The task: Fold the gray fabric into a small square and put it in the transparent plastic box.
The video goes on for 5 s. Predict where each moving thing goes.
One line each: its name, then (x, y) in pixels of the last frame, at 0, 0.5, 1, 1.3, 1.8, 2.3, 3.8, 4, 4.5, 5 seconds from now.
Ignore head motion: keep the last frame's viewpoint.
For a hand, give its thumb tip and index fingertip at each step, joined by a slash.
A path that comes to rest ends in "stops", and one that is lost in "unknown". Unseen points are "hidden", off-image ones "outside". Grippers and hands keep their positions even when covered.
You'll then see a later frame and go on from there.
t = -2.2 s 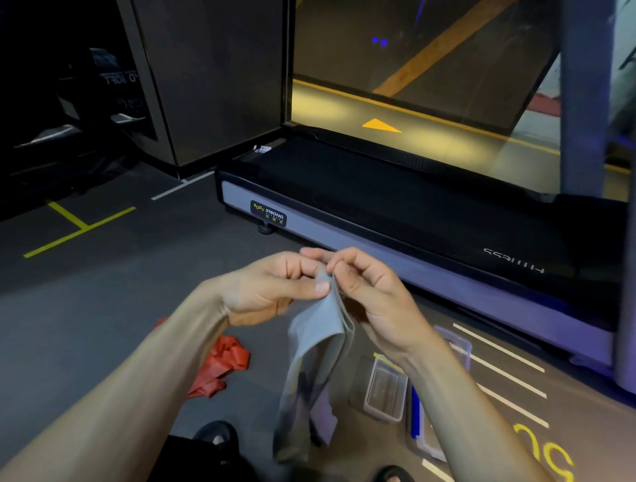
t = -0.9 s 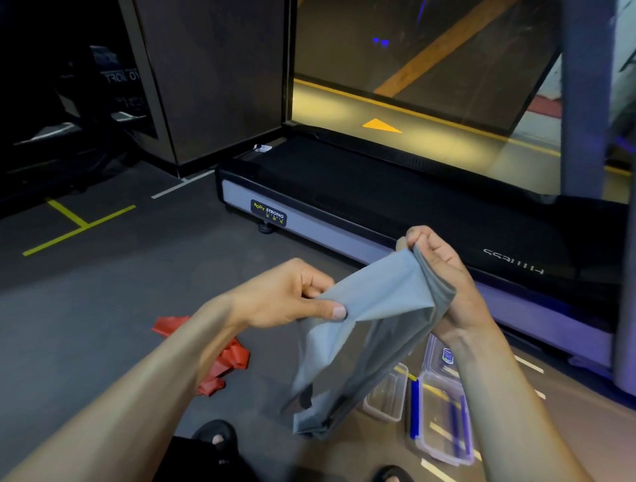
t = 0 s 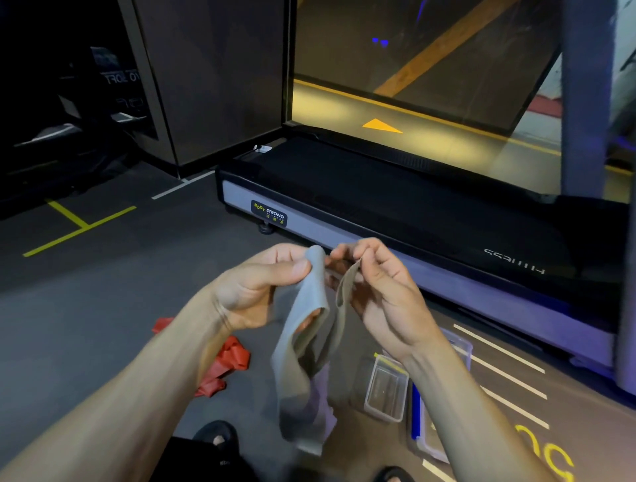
gray fabric strip: (306, 348) (308, 356) (363, 325) (369, 331) (354, 315) (307, 332) (368, 324) (368, 323) (309, 331) (315, 346)
left hand: (313, 274)/(332, 286) (340, 303)/(329, 316) (337, 317)/(338, 319) (345, 308)/(333, 319) (324, 274)/(338, 284) (319, 258)/(339, 272) (349, 304)/(332, 313) (347, 303)/(329, 313) (318, 270)/(328, 286) (334, 293)/(328, 303)
right hand: (356, 253)/(349, 257) (331, 283)/(326, 288) (402, 237)/(399, 247) (412, 242)/(410, 251) (375, 274)/(370, 280) (356, 263)/(351, 266) (402, 238)/(401, 248) (404, 239)/(401, 249) (344, 279)/(340, 283) (345, 260)/(339, 268)

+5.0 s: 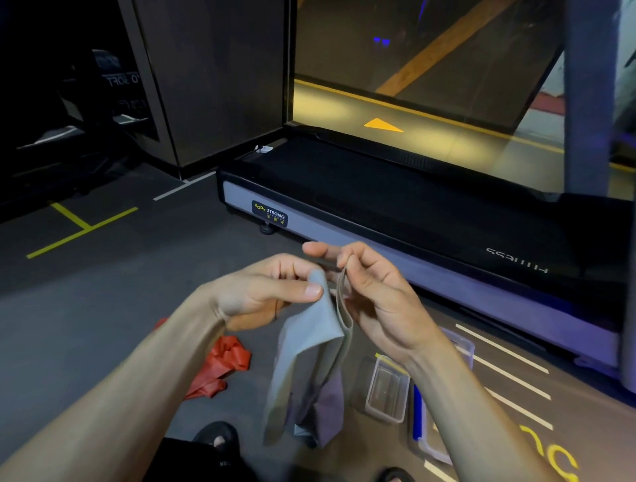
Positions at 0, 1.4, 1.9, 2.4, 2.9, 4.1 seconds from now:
gray fabric strip: (310, 348) (351, 328) (330, 327) (315, 343) (336, 333) (316, 332)
left hand: (330, 293)/(323, 304) (332, 301)/(329, 315) (316, 276)/(322, 287) (328, 296)/(328, 307) (318, 296)/(307, 319) (321, 283)/(324, 298)
right hand: (341, 260)/(335, 268) (387, 253)/(381, 259) (356, 272)/(354, 276) (327, 265)/(321, 274) (356, 261)/(352, 270) (341, 266)/(338, 273)

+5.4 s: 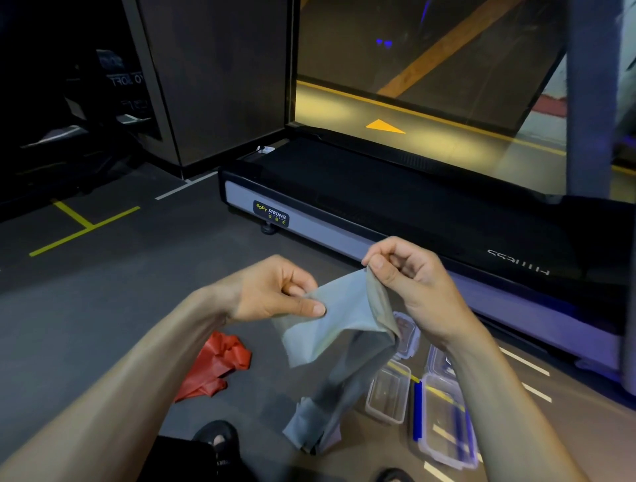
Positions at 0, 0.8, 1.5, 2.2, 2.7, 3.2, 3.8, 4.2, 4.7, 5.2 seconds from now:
gray fabric strip: (353, 328) (320, 326) (337, 333) (343, 318) (329, 325) (319, 335) (325, 335) (324, 341) stops
left hand: (324, 311)/(311, 317) (322, 275)/(318, 286) (322, 290)/(313, 294) (327, 261)/(317, 244) (323, 257)/(327, 239) (330, 262)/(325, 245) (333, 257)/(324, 263) (330, 252)/(320, 270) (330, 272)/(333, 275) (334, 269)/(333, 275)
right hand: (370, 260)/(363, 266) (343, 273)/(341, 278) (337, 279)/(335, 286) (351, 268)/(347, 272) (344, 276)/(341, 282) (326, 282)/(324, 285) (333, 278)/(330, 282) (330, 285)/(326, 290) (335, 285)/(333, 291) (337, 286)/(334, 292)

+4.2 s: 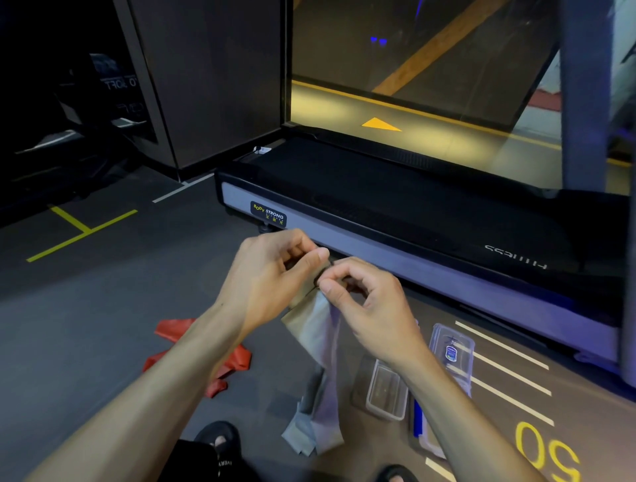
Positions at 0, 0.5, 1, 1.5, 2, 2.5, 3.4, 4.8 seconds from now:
gray fabric strip: (320, 338) (322, 342) (324, 340) (323, 338) (330, 338) (332, 337) (330, 338) (348, 307)
left hand: (325, 250)/(314, 267) (324, 269)/(328, 272) (328, 267)/(327, 273) (332, 275)/(332, 286) (330, 271)/(338, 272) (333, 271)/(340, 272) (336, 266)/(342, 271) (354, 226)/(366, 212)
right hand: (326, 283)/(321, 287) (330, 283)/(327, 289) (332, 283)/(329, 289) (341, 270)/(335, 268) (343, 264)/(340, 258) (342, 267)/(341, 260) (343, 266)/(346, 260) (375, 198)/(377, 205)

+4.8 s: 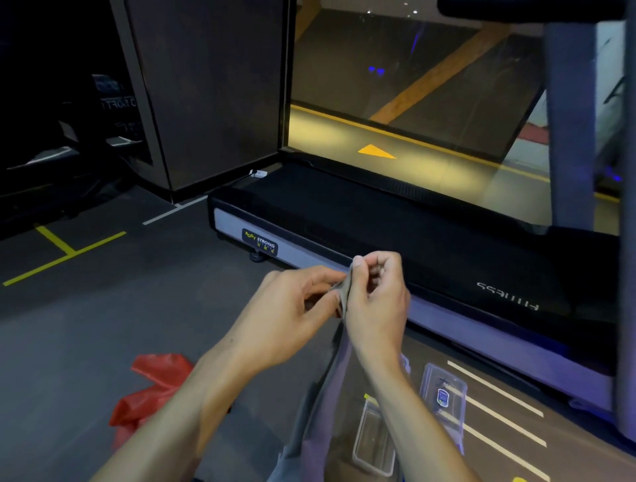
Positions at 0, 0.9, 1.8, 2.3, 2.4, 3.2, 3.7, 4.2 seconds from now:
gray fabric strip: (328, 383) (343, 120) (422, 53) (426, 51) (420, 67) (341, 74) (334, 79) (341, 89)
left hand: (338, 292)/(351, 277) outside unknown
right hand: (360, 259)/(363, 267) outside outside unknown

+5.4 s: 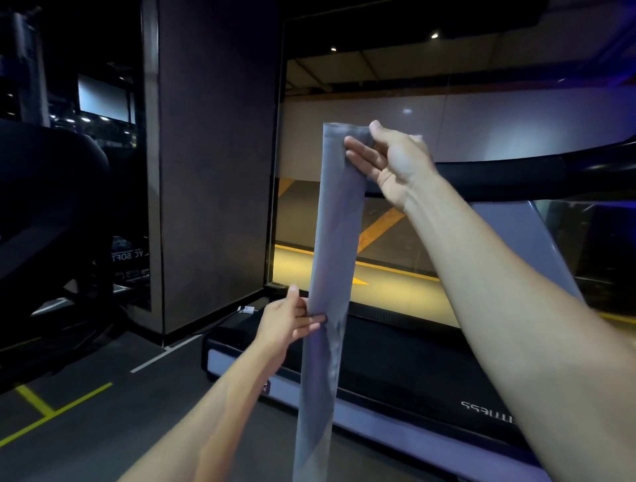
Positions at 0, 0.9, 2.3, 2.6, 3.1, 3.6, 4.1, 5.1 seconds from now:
gray fabric strip: (328, 303) (322, 369) (319, 401) (324, 402) (332, 389) (344, 385) (348, 384) (353, 371)
left hand: (294, 286)/(314, 305) (320, 291)/(319, 283) (320, 316)/(319, 303) (322, 317)/(321, 303) (333, 310)/(334, 295) (349, 311)/(338, 290) (341, 301)/(346, 300) (348, 382)/(333, 368)
right hand: (368, 128)/(367, 130) (343, 331)/(343, 339) (330, 348)/(332, 357) (345, 334)/(343, 342) (366, 305)/(363, 316) (373, 295)/(370, 302) (378, 296)/(375, 306) (377, 265)/(374, 273)

